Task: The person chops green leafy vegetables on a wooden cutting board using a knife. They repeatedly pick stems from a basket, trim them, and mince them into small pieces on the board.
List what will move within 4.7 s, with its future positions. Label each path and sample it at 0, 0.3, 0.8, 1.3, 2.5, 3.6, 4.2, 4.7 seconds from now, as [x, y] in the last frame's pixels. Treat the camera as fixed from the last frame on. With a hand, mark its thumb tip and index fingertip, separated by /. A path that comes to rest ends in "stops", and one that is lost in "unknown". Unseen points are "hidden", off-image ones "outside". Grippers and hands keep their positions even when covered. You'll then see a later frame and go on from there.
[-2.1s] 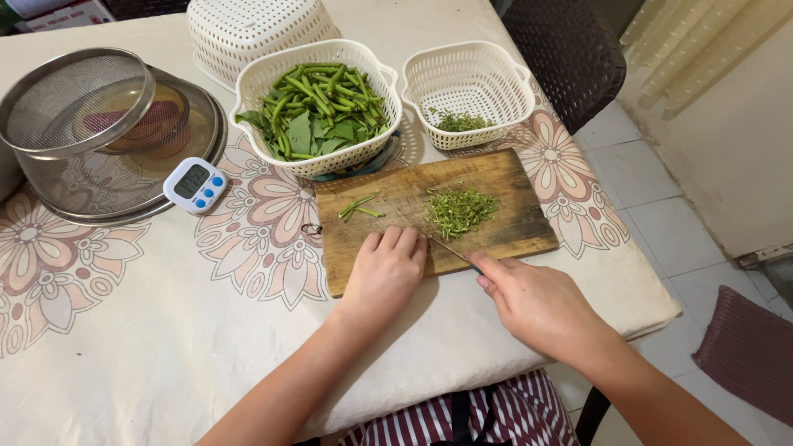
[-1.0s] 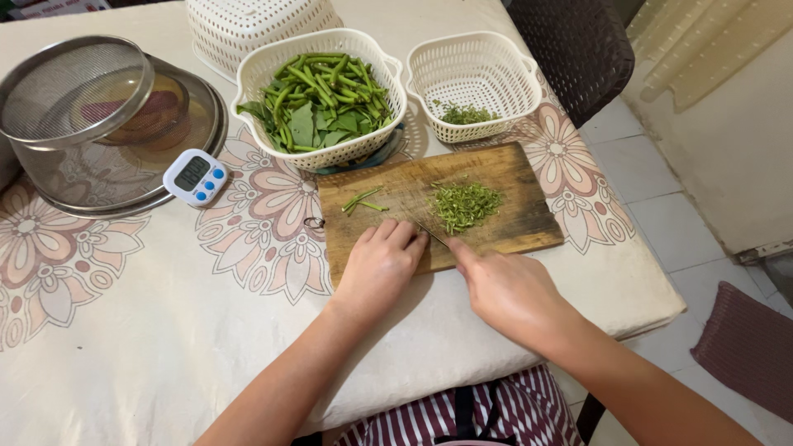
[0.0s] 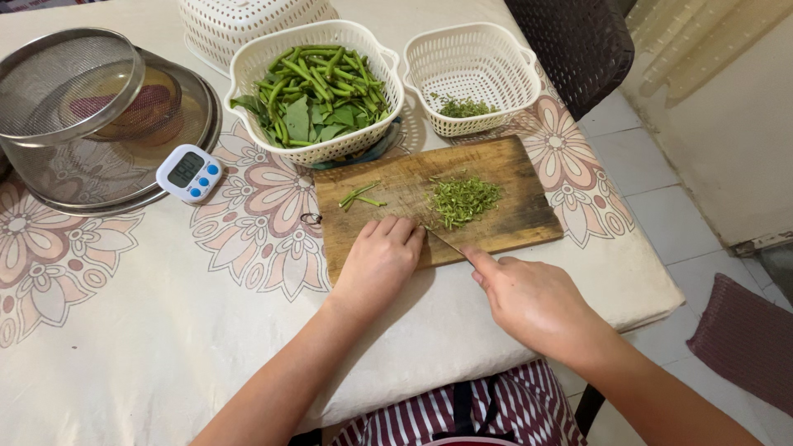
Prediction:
small knife with teal handle: [457, 250] [438, 238] [451, 251] [465, 246] [454, 250] [451, 247] [439, 233] [433, 236]
right hand: [481, 279]/[467, 249] [463, 264]/[448, 233] [468, 277]/[461, 251] [478, 268]/[470, 239] [476, 279]/[463, 247] [471, 273]/[464, 249] [457, 256]/[449, 231] [464, 268]/[448, 236]

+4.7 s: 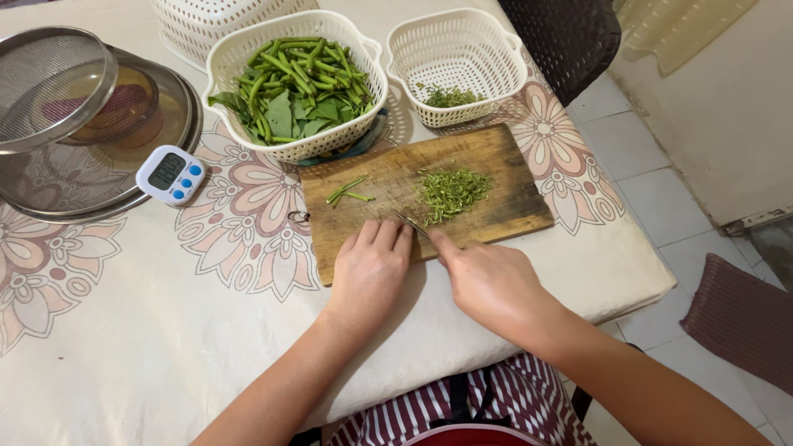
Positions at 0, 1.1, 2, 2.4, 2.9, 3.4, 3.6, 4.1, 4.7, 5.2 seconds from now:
small knife with teal handle: [424, 232] [452, 252] [451, 236] [442, 225] [454, 237] [432, 220] [451, 236] [437, 225] [431, 221] [428, 222]
left hand: [400, 261]/[405, 226] [373, 218]/[378, 200] [404, 246]/[414, 217] stops
right hand: [457, 263]/[439, 231] [476, 276]/[467, 251] [477, 265]/[458, 231] [473, 257]/[452, 225] [480, 267]/[460, 232] [462, 250]/[446, 220] [477, 267]/[456, 232] [466, 254]/[449, 223] [460, 248]/[443, 220] [459, 253]/[440, 218]

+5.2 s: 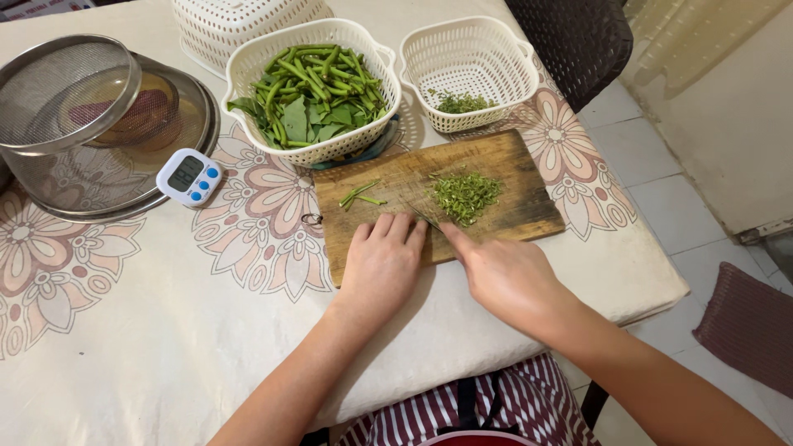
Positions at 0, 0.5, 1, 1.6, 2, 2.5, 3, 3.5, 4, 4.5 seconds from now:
small knife with teal handle: [436, 225] [454, 240] [456, 242] [437, 222] [471, 231] [462, 241] [447, 232] [461, 243] [447, 230] [440, 229]
right hand: [467, 256]/[448, 221] [480, 271]/[462, 237] [481, 271]/[464, 240] [467, 250]/[447, 218] [490, 254]/[477, 226] [488, 269]/[473, 239] [473, 260]/[458, 228] [485, 274]/[470, 242] [470, 256]/[457, 227] [465, 256]/[451, 228]

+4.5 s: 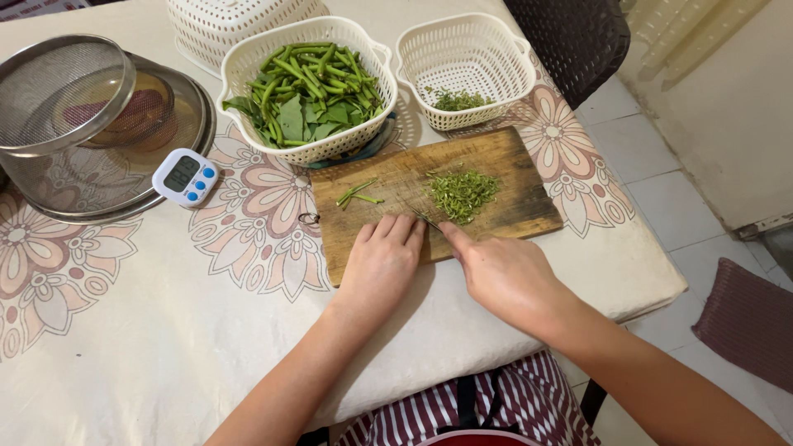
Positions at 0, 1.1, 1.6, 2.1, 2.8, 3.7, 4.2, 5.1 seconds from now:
small knife with teal handle: [437, 227] [456, 243] [442, 231] [426, 224] [468, 236] [436, 220] [458, 239] [447, 233]
right hand: [463, 253]/[448, 225] [478, 271]/[464, 238] [465, 255]/[452, 227] [465, 258]/[441, 221] [492, 264]/[479, 233] [462, 245]/[446, 219] [480, 267]/[468, 239] [471, 262]/[457, 232]

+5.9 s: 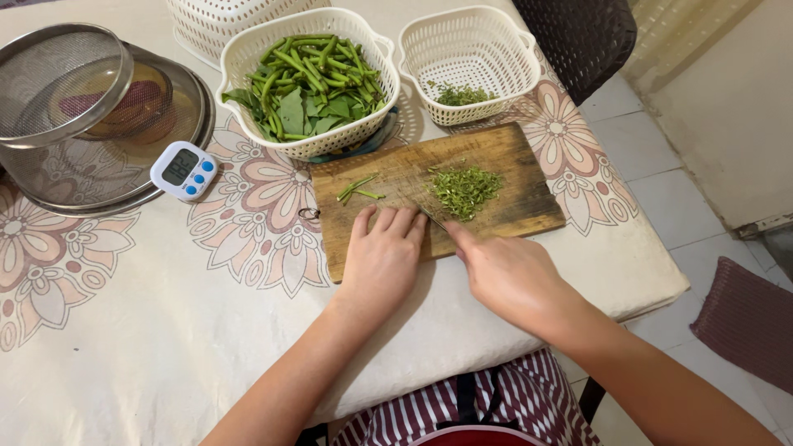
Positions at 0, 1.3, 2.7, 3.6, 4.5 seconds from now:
small knife with teal handle: [441, 225] [452, 218] [436, 219] [453, 236] [455, 240]
right hand: [469, 254]/[452, 225] [474, 246]/[463, 218] [457, 243]/[446, 218] [475, 265]/[461, 234] [479, 271]/[463, 237]

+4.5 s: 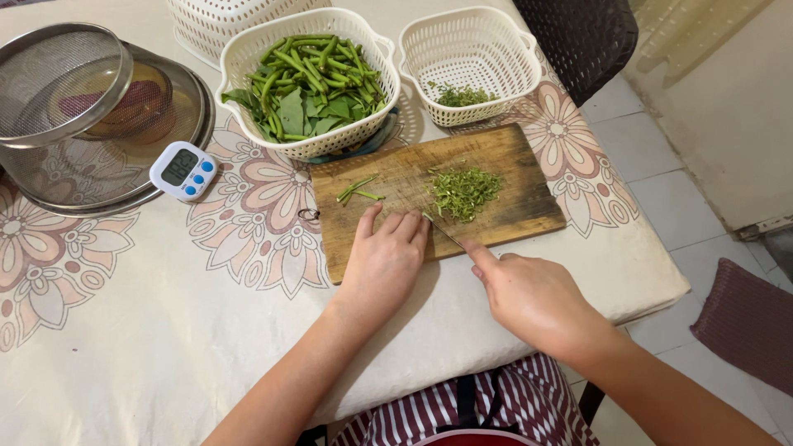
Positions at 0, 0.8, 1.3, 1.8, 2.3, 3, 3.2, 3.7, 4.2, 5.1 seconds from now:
small knife with teal handle: [456, 242] [456, 241] [433, 222] [455, 242] [429, 223] [450, 238] [434, 225] [453, 240] [434, 220] [522, 212]
pile of minced green stems: [465, 192] [465, 192] [465, 192] [465, 192] [465, 192] [465, 192] [465, 192] [465, 192] [465, 192] [486, 191]
left hand: [411, 249]/[421, 216] [411, 250]/[419, 218] [413, 251]/[418, 222] [414, 252]/[418, 226] [417, 254]/[418, 224] [408, 253]/[416, 221] [410, 250]/[415, 222] [408, 248]/[413, 222] [418, 245]/[417, 228] [472, 210]/[491, 186]
right hand: [480, 273]/[465, 239] [478, 272]/[462, 236] [467, 252]/[446, 220] [473, 270]/[466, 240] [463, 252]/[443, 219] [471, 267]/[462, 240] [453, 250]/[443, 222] [477, 268]/[464, 239] [452, 240]/[443, 217] [527, 233]/[540, 206]

